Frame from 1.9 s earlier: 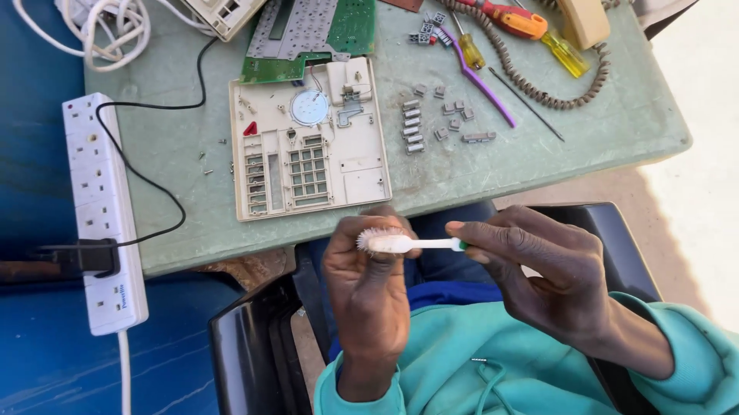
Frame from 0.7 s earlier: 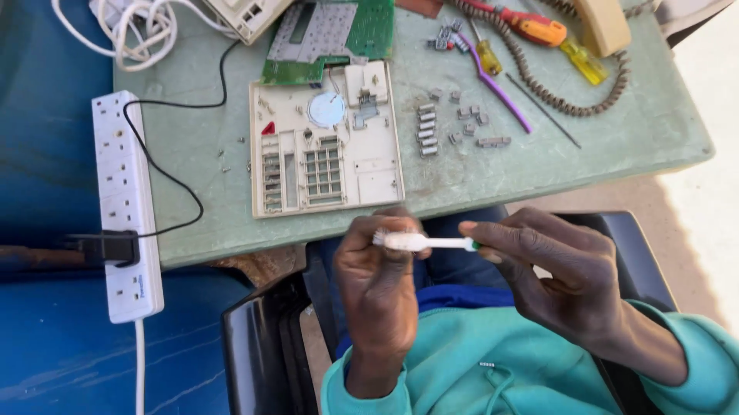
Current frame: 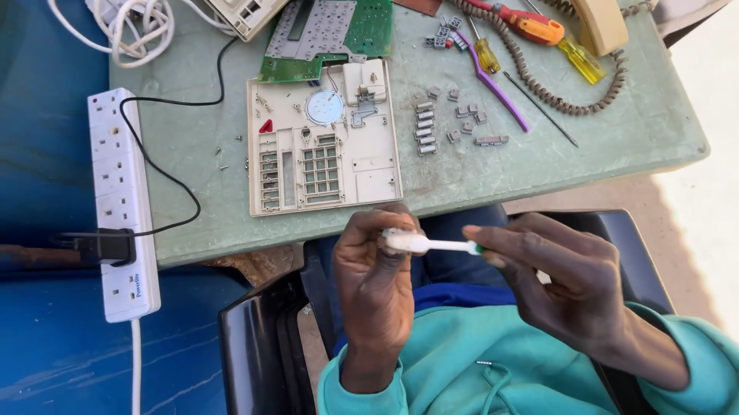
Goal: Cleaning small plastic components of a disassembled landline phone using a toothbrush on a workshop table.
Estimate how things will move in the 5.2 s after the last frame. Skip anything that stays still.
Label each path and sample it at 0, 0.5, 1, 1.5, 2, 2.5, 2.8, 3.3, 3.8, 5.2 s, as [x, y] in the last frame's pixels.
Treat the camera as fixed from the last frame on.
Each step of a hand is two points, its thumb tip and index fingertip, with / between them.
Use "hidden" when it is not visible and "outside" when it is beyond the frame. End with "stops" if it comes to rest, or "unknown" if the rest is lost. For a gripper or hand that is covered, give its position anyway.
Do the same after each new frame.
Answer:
white toothbrush with green grip: [462, 246] [504, 219] [472, 244] [484, 228] [476, 236] [560, 199] [635, 163] [642, 166] [698, 150] [669, 154]
long gray phone button: [391, 248] [375, 240] [370, 253] [351, 250] [365, 253] [382, 239] [456, 193] [459, 171] [465, 152] [465, 152]
left hand: [392, 240]/[401, 231] [390, 247]/[363, 232] [383, 268]/[363, 246] [375, 256]/[349, 242] [378, 260]/[366, 239] [400, 238]/[385, 218] [461, 196]/[461, 184] [450, 181]/[468, 153] [456, 145]/[464, 129] [415, 67]/[421, 58]
right hand: [489, 259]/[472, 232] [530, 230]/[514, 205] [499, 253]/[480, 227] [514, 238]/[495, 218] [505, 249]/[488, 225] [594, 211]/[572, 195] [663, 179]/[643, 160] [677, 181]/[644, 166] [723, 172]/[699, 153] [696, 169]/[660, 155]

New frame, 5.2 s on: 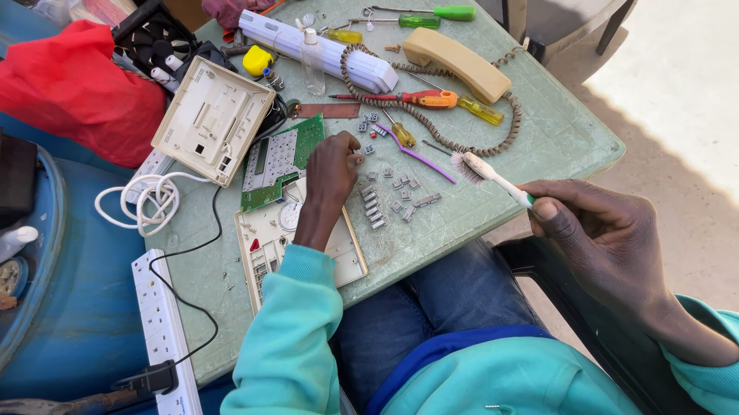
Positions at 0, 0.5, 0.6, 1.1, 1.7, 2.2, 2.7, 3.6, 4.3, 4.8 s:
white toothbrush with green grip: [518, 195] [460, 264] [444, 283] [411, 313] [410, 319] [449, 278] [460, 267] [420, 295] [435, 267] [451, 253]
small square gray phone button: hidden [332, 299] [331, 321] [352, 326] [340, 340] [330, 353] [313, 355] [347, 352] [346, 355] [339, 328]
left hand: [354, 160]/[355, 153] [334, 308]/[332, 290] [333, 335]/[331, 314] [336, 327]/[353, 314] [353, 324]/[363, 320] [316, 341]/[326, 342] [310, 365]/[305, 354] [343, 358]/[341, 345] [342, 354]/[339, 348] [329, 343]/[334, 321]
right hand: [537, 204]/[518, 195] [477, 268]/[463, 251] [460, 289]/[447, 270] [436, 296]/[408, 300] [445, 292]/[416, 304] [476, 267]/[449, 274] [484, 249]/[465, 249] [425, 286]/[418, 285] [435, 261]/[433, 262] [460, 249]/[457, 241]

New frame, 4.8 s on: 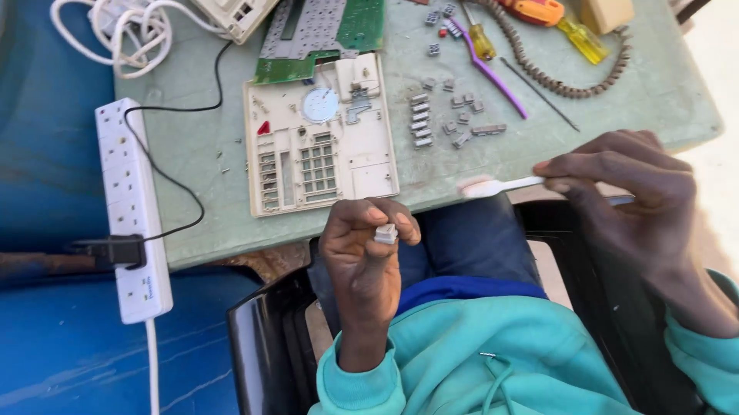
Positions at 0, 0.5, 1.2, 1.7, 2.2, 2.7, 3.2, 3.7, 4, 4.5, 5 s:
white toothbrush with green grip: [533, 181] [500, 199] [493, 217] [569, 151] [517, 205] [536, 190] [514, 203] [480, 219] [549, 175] [501, 208] [516, 201]
small square gray phone button: [386, 234] [413, 232] [431, 231] [428, 227] [417, 211] [416, 234] [417, 235] [408, 249] [389, 228] [412, 228] [407, 248]
left hand: [383, 246]/[382, 225] [406, 240]/[416, 222] [424, 243]/[427, 225] [420, 234]/[417, 219] [412, 225]/[409, 204] [418, 243]/[374, 241] [420, 247]/[372, 245] [424, 240]/[379, 241] [392, 239]/[387, 217] [416, 241]/[410, 223] [413, 259]/[406, 234]
right hand: [550, 178]/[546, 169] [531, 180]/[515, 190] [533, 199]/[511, 201] [581, 146]/[575, 145] [534, 204]/[522, 197] [537, 190]/[528, 182] [546, 186]/[534, 198] [512, 199]/[493, 202] [563, 169]/[559, 161] [525, 189]/[516, 185] [533, 198]/[529, 184]

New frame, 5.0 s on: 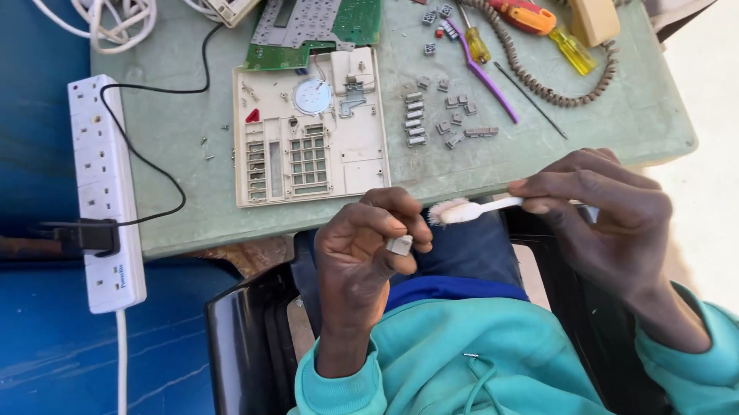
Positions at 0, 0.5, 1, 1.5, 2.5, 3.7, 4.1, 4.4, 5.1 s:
white toothbrush with green grip: [506, 203] [498, 212] [498, 189] [566, 175] [605, 143] [608, 148] [471, 241] [448, 232] [501, 232]
small square gray phone button: [398, 244] [415, 238] [389, 250] [400, 244] [447, 163] [444, 150] stops
small square gray phone button: [430, 48] [430, 48] [430, 48] [430, 48] [430, 48] [473, 100] [451, 136] [434, 165] [391, 240]
left hand: [406, 255]/[399, 230] [420, 242]/[415, 229] [411, 250]/[393, 237] [418, 241]/[403, 233] [424, 177]/[456, 150] [469, 117]/[458, 92] [431, 238]/[426, 219] [413, 234]/[401, 221] [398, 246]/[409, 208]
right hand: [523, 200]/[519, 187] [523, 202]/[515, 193] [523, 194]/[510, 186] [566, 177]/[560, 172] [627, 142]/[612, 137] [629, 155]/[608, 145] [507, 249]/[486, 238] [483, 252]/[464, 240] [535, 242]/[517, 228]

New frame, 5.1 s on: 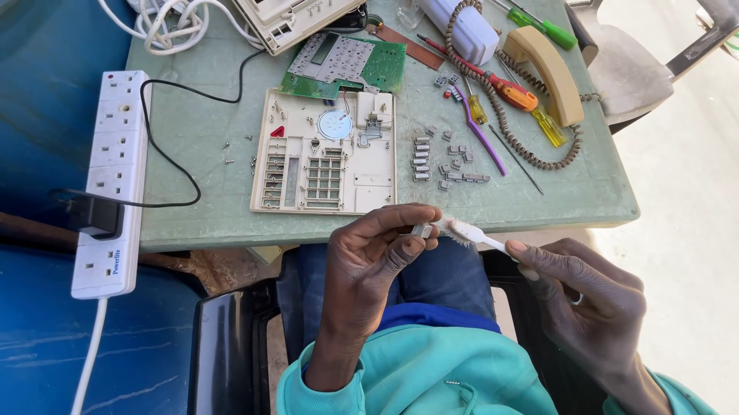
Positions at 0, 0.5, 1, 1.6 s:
white toothbrush with green grip: [501, 247] [472, 264] [465, 263] [508, 243]
left hand: [421, 240]/[429, 213] [421, 237]/[418, 220] [415, 233]/[405, 204] [419, 234]/[407, 202]
right hand: [529, 258]/[516, 243] [502, 281]/[485, 260] [500, 279]/[476, 256] [522, 263]/[518, 247]

